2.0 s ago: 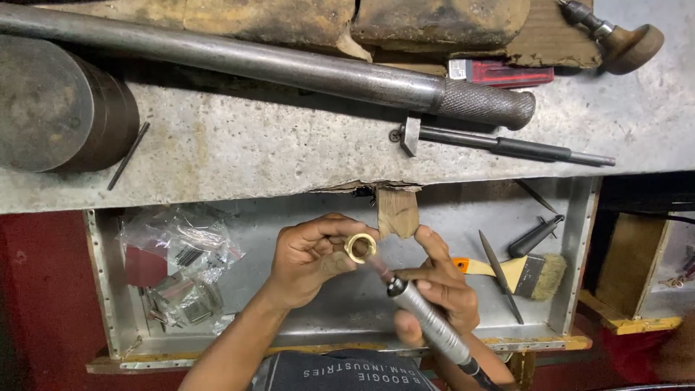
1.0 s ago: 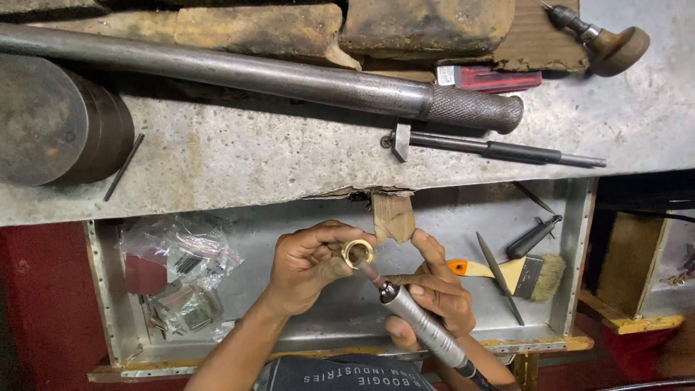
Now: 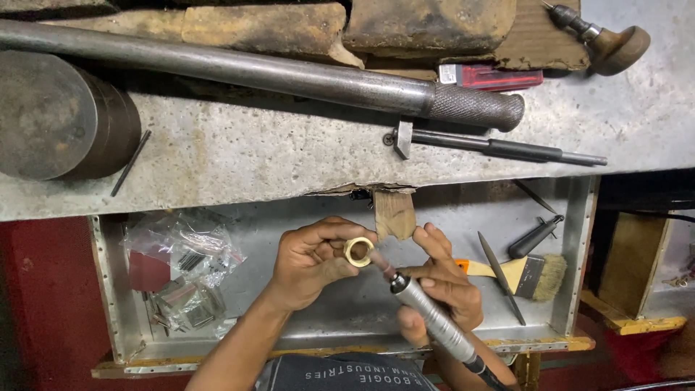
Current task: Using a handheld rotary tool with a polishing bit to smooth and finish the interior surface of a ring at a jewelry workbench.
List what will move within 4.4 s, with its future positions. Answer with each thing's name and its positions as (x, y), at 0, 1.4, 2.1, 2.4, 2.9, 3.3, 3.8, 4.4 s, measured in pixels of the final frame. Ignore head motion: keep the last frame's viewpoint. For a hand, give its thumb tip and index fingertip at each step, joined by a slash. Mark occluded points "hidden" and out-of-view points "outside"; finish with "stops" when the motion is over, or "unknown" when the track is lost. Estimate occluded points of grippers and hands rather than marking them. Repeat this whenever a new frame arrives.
right hand: (407, 321)/(419, 283) (407, 322)/(421, 285) (408, 317)/(426, 284) (399, 333)/(411, 284) (394, 327)/(411, 279) (401, 329)/(414, 287) (399, 325)/(413, 284) (405, 316)/(424, 279)

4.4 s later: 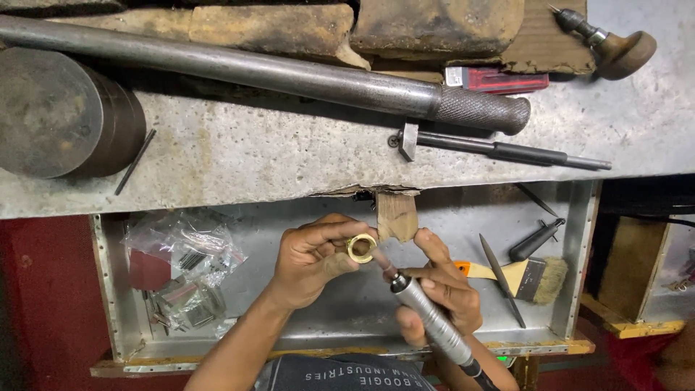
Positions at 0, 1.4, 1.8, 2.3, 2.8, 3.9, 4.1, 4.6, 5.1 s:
left hand: (356, 263)/(364, 229) (353, 265)/(351, 232) (358, 271)/(351, 238) (357, 270)/(350, 238) (354, 262)/(354, 226) (368, 276)/(359, 238) (368, 278)/(362, 239) (368, 278)/(361, 239) (357, 262)/(360, 233)
right hand: (407, 318)/(427, 280) (397, 319)/(422, 280) (403, 326)/(416, 291) (397, 336)/(411, 284) (410, 320)/(428, 281) (412, 323)/(420, 290) (410, 321)/(419, 288) (409, 318)/(427, 282) (397, 335)/(411, 286)

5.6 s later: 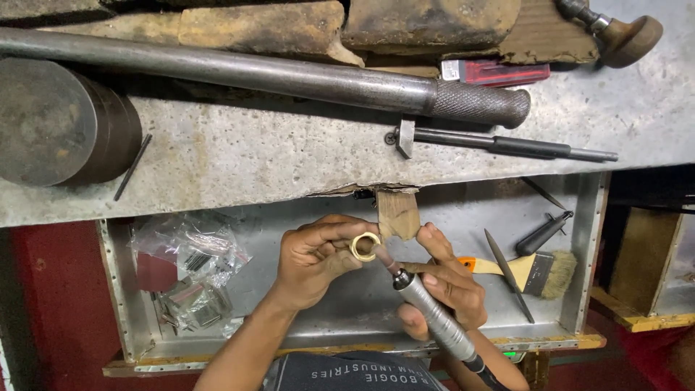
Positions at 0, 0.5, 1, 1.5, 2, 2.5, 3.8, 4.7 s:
gold ring: (366, 247) (365, 246) (370, 247) (351, 259) (349, 259) (363, 249) stops
silver rotary tool handpiece: (435, 317) (433, 318) (430, 321) (451, 312) (452, 313) (435, 323) stops
left hand: (359, 260)/(362, 230) (356, 261)/(365, 229) (357, 258)/(367, 231) (359, 280)/(340, 253) (358, 280)/(334, 252) (363, 265)/(355, 237) (355, 263)/(363, 230) (355, 264)/(362, 230)
right hand: (411, 320)/(425, 275) (406, 318)/(420, 275) (402, 327)/(417, 280) (427, 308)/(446, 270) (420, 305)/(447, 273) (403, 327)/(417, 284) (406, 316)/(420, 272) (400, 322)/(420, 277)

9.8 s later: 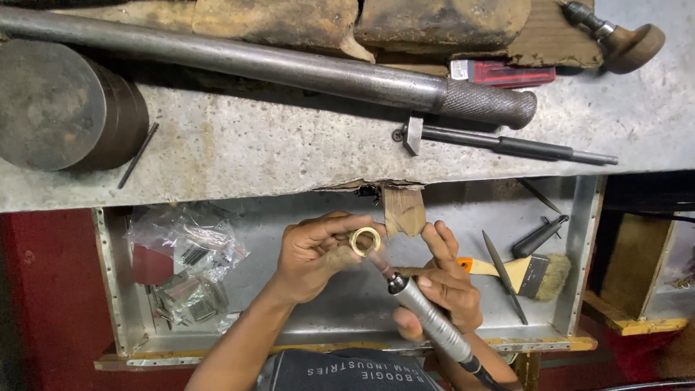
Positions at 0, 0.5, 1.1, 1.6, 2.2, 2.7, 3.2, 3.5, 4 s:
gold ring: (366, 241) (366, 242) (364, 242) (364, 244) (362, 245) (362, 246) (342, 255) (348, 253) (364, 248)
silver rotary tool handpiece: (431, 319) (427, 322) (435, 311) (429, 319) (430, 321) (440, 310) (446, 310) (451, 314) (435, 317)
left hand: (358, 256)/(368, 220) (356, 256)/(367, 224) (355, 255)/(369, 221) (357, 257)/(364, 225) (359, 261)/(365, 226) (359, 259)/(363, 222) (357, 276)/(326, 240) (359, 275)/(339, 242) (370, 271)/(358, 236)
right hand: (400, 322)/(420, 276) (403, 330)/(417, 279) (408, 309)/(417, 268) (399, 323)/(423, 275) (400, 324)/(419, 279) (406, 309)/(432, 270) (408, 300)/(437, 265) (415, 311)/(443, 279) (403, 315)/(422, 273)

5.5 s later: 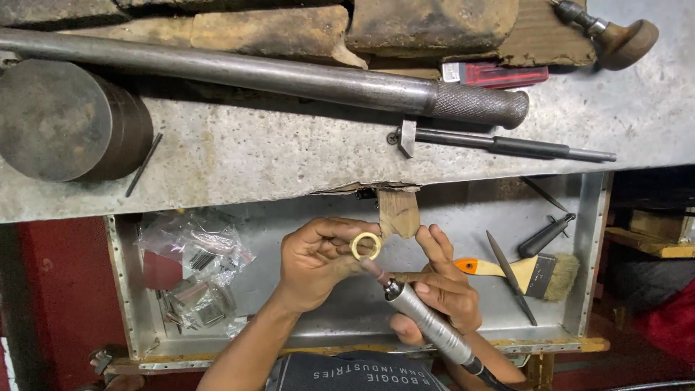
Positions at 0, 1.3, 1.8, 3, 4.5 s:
left hand: (369, 267)/(358, 237) (364, 265)/(359, 220) (364, 264)/(364, 227) stops

